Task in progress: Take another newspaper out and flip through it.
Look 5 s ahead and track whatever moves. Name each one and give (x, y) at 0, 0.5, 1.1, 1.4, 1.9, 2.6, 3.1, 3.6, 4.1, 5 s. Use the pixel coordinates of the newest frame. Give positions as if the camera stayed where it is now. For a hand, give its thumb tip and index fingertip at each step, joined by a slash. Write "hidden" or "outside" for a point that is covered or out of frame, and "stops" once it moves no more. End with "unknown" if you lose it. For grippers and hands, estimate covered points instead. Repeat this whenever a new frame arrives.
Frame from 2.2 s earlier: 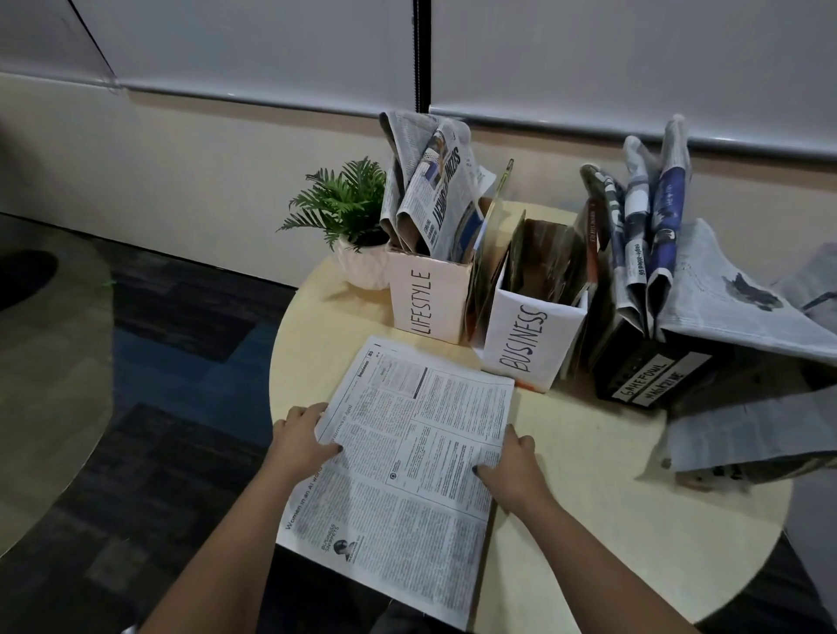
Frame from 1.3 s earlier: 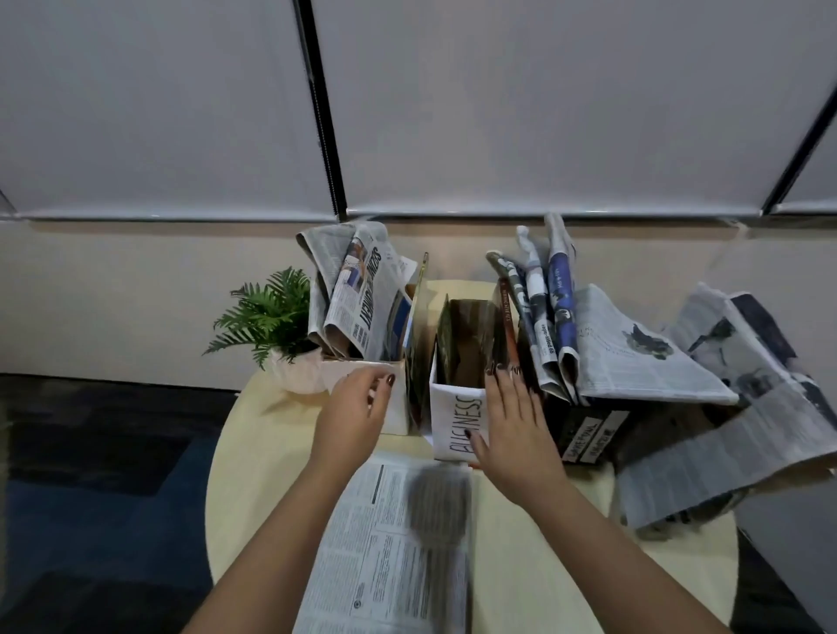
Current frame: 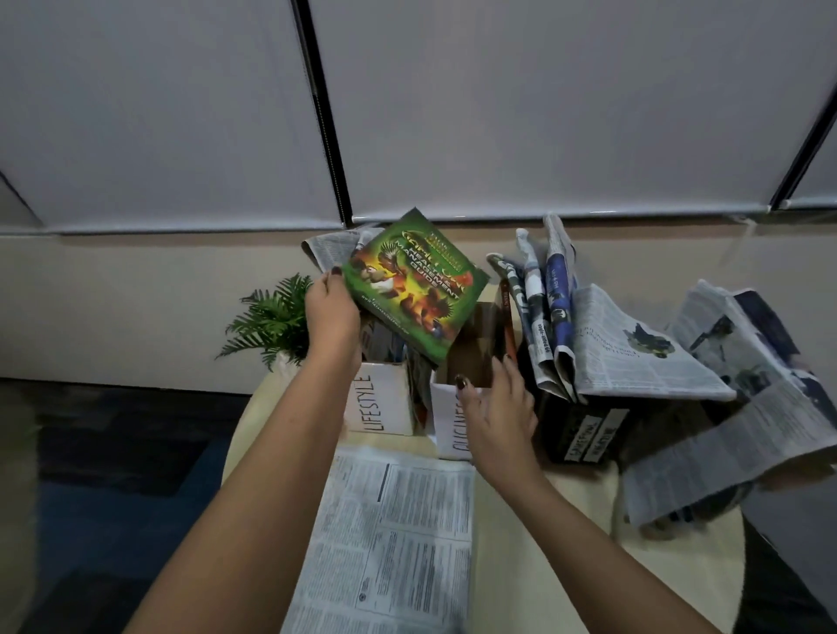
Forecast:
green gamefowl guide booklet: (415, 284) (353, 453) (257, 464) (274, 452) (275, 435) stops
left hand: (334, 277)/(357, 282) (293, 458)/(293, 453) (221, 467)/(189, 461) (281, 486)/(274, 453) (327, 408)/(318, 426) (539, 363)/(520, 322) (511, 363)/(516, 336) (506, 361)/(516, 333) (501, 387)/(505, 330) (481, 327)/(488, 322)
right hand: (463, 380)/(495, 353) (399, 458)/(408, 444) (431, 409)/(459, 382) (430, 406)/(459, 383) (433, 410)/(453, 375) (502, 456)/(507, 390) (506, 456)/(503, 398) (508, 456)/(503, 397) (502, 383)/(508, 357) (487, 359)/(511, 338)

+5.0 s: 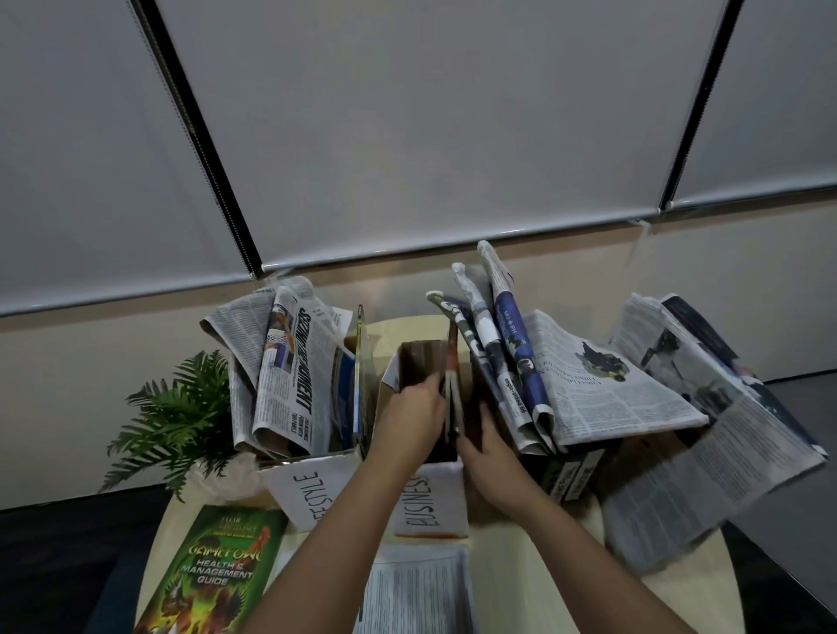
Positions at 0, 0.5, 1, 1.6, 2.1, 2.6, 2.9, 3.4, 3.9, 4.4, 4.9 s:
Morning Star magazine: (452, 379) (429, 348) (381, 315) (367, 468) outside outside outside (162, 628) stops
Blue Blade Farm magazine: (360, 376) (360, 376) (360, 376) (360, 376) (360, 376) (360, 376) (360, 376) (360, 376) (362, 372) (360, 356) (330, 319)
left hand: (439, 388)/(444, 379) (388, 306)/(407, 306) (296, 299)/(318, 273) (303, 437)/(310, 449) (225, 584)/(244, 588) outside/(139, 610) outside/(202, 597) (349, 482)/(354, 452) (363, 417)/(366, 421) (333, 373)/(342, 371) (247, 265)/(250, 240)
right hand: (453, 426)/(471, 391) (441, 427)/(468, 373) (463, 315)/(410, 334) (429, 483)/(426, 425) outside outside (257, 617)/(263, 614) (437, 510)/(415, 463) (458, 507)/(430, 457) (437, 515)/(423, 456) (405, 464)/(430, 399)

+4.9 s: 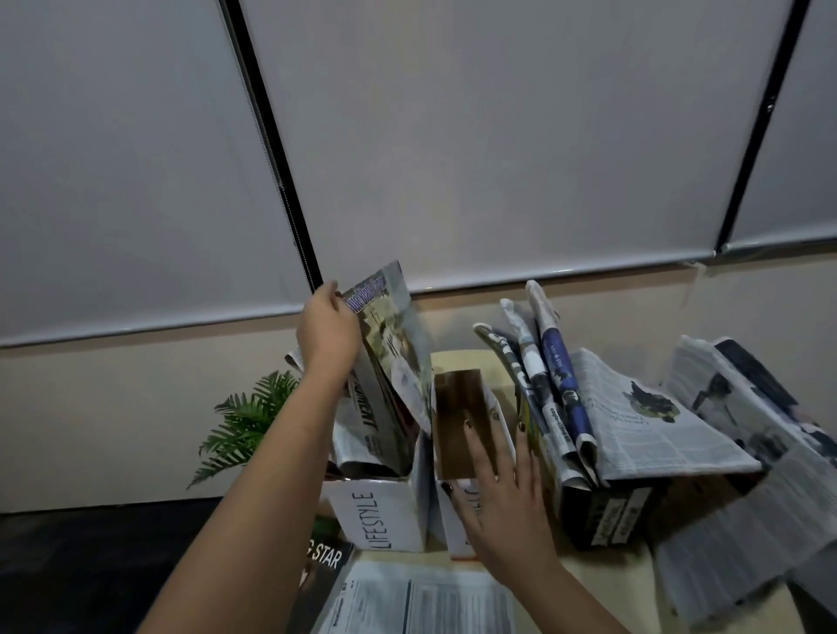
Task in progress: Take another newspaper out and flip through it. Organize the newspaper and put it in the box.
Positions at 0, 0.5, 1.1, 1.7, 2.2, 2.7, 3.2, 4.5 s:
Blue Blade Farm magazine: (390, 346) (401, 370) outside outside outside outside stops
Inquirer newspaper with blue masthead: (364, 425) (364, 425) (364, 425) (364, 425) (364, 425) (364, 425) (362, 383) (364, 395)
left hand: (329, 298)/(331, 278) (233, 331)/(239, 307) (223, 558)/(226, 566) (216, 630)/(193, 616) outside/(254, 596) (335, 562)/(327, 581) (380, 452)/(388, 426) (300, 350)/(320, 338)
right hand: (452, 478)/(477, 421) (455, 377)/(428, 382) (368, 632)/(358, 615) outside (342, 601)/(342, 594) (439, 502)/(436, 468) (430, 508)/(437, 464) (423, 471)/(448, 428)

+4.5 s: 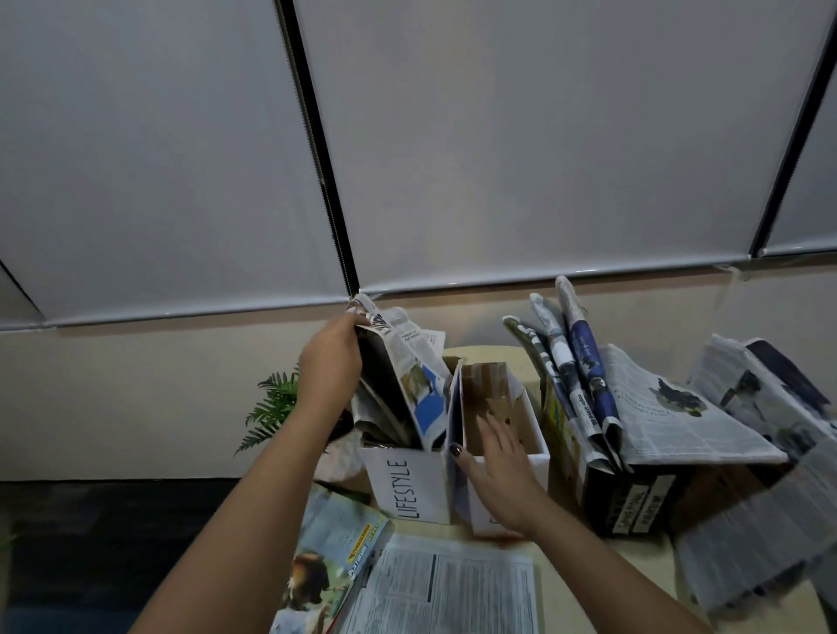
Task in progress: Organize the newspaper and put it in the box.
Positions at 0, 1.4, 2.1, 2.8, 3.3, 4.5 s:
Inquirer newspaper with blue masthead: (403, 373) (350, 470) (402, 455) (414, 461) (459, 468) outside
left hand: (348, 328)/(366, 319) (206, 395)/(238, 386) (265, 443)/(285, 447) (379, 449)/(364, 388) (418, 432)/(431, 422) (422, 595)/(397, 575)
right hand: (456, 444)/(479, 409) (471, 354)/(463, 381) (512, 437)/(505, 456) (517, 376)/(494, 388) (547, 362)/(539, 372) outside

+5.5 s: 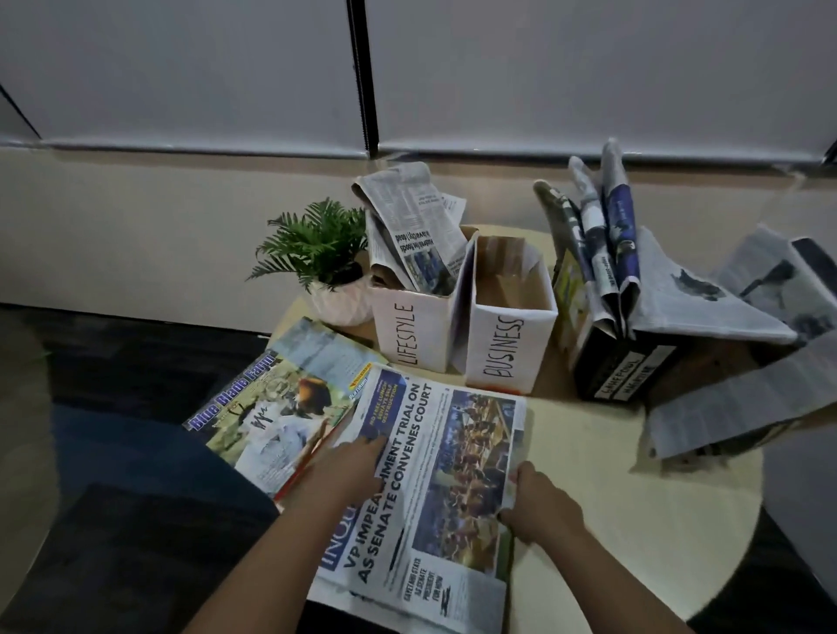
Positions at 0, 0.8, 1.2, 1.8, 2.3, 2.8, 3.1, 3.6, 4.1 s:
Inquirer newspaper with blue masthead: (425, 490) (423, 438) stops
newspaper with red Mafbex advert: (413, 229) (415, 225) (417, 227) (421, 208) (499, 111) (452, 88) (461, 165) (424, 321) (453, 294)
left hand: (380, 479)/(384, 433) (391, 235)/(397, 216) (396, 234)/(399, 234) (396, 120)/(400, 117) outside/(418, 4) outside outside (300, 205)/(310, 231) (313, 230)/(328, 241)
right hand: (495, 506)/(514, 477) (473, 356)/(499, 312) (469, 350)/(500, 313) (464, 343)/(498, 294) (498, 288)/(539, 253) (564, 204)/(585, 207) (529, 214)/(523, 201) (535, 284)/(530, 277) (573, 228)/(564, 225)

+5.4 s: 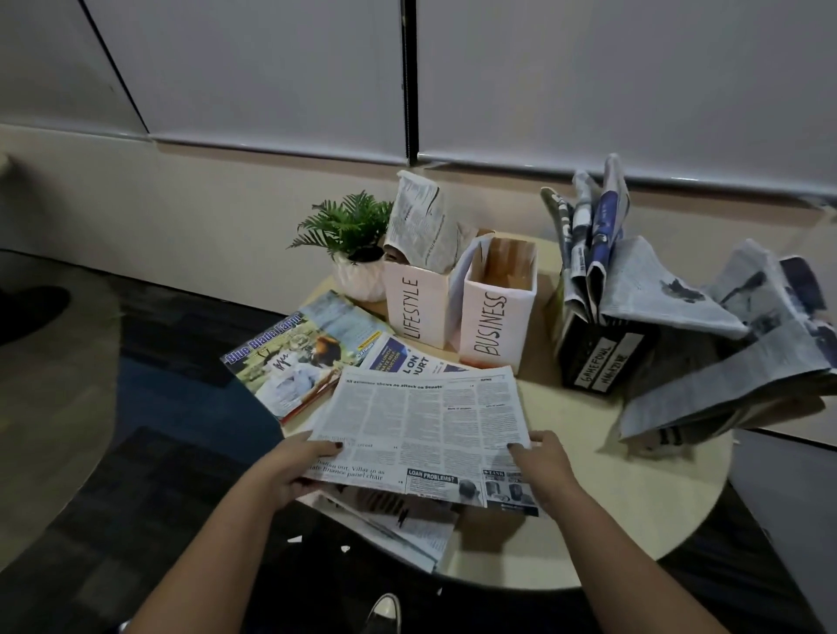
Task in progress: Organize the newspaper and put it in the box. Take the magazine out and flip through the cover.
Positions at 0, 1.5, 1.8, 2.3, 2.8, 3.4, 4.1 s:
newspaper with red Mafbex advert: (421, 434) (412, 446) (416, 436) (423, 403) stops
opinion-page newspaper with columnist portrait: (424, 225) (424, 225) (424, 225) (424, 215) (426, 218) (486, 120) (486, 229)
left hand: (340, 451)/(336, 444) (369, 434)/(362, 385) (387, 443)/(398, 395) (416, 250)/(426, 227) (405, 198)/(419, 192) (435, 71)/(467, 62) (393, 234)/(413, 245)
right hand: (509, 446)/(523, 441) (476, 443)/(481, 453) (479, 347)/(484, 355) (464, 312)/(488, 297) (461, 305)/(487, 282) (517, 207)/(537, 199) (586, 287)/(592, 281)

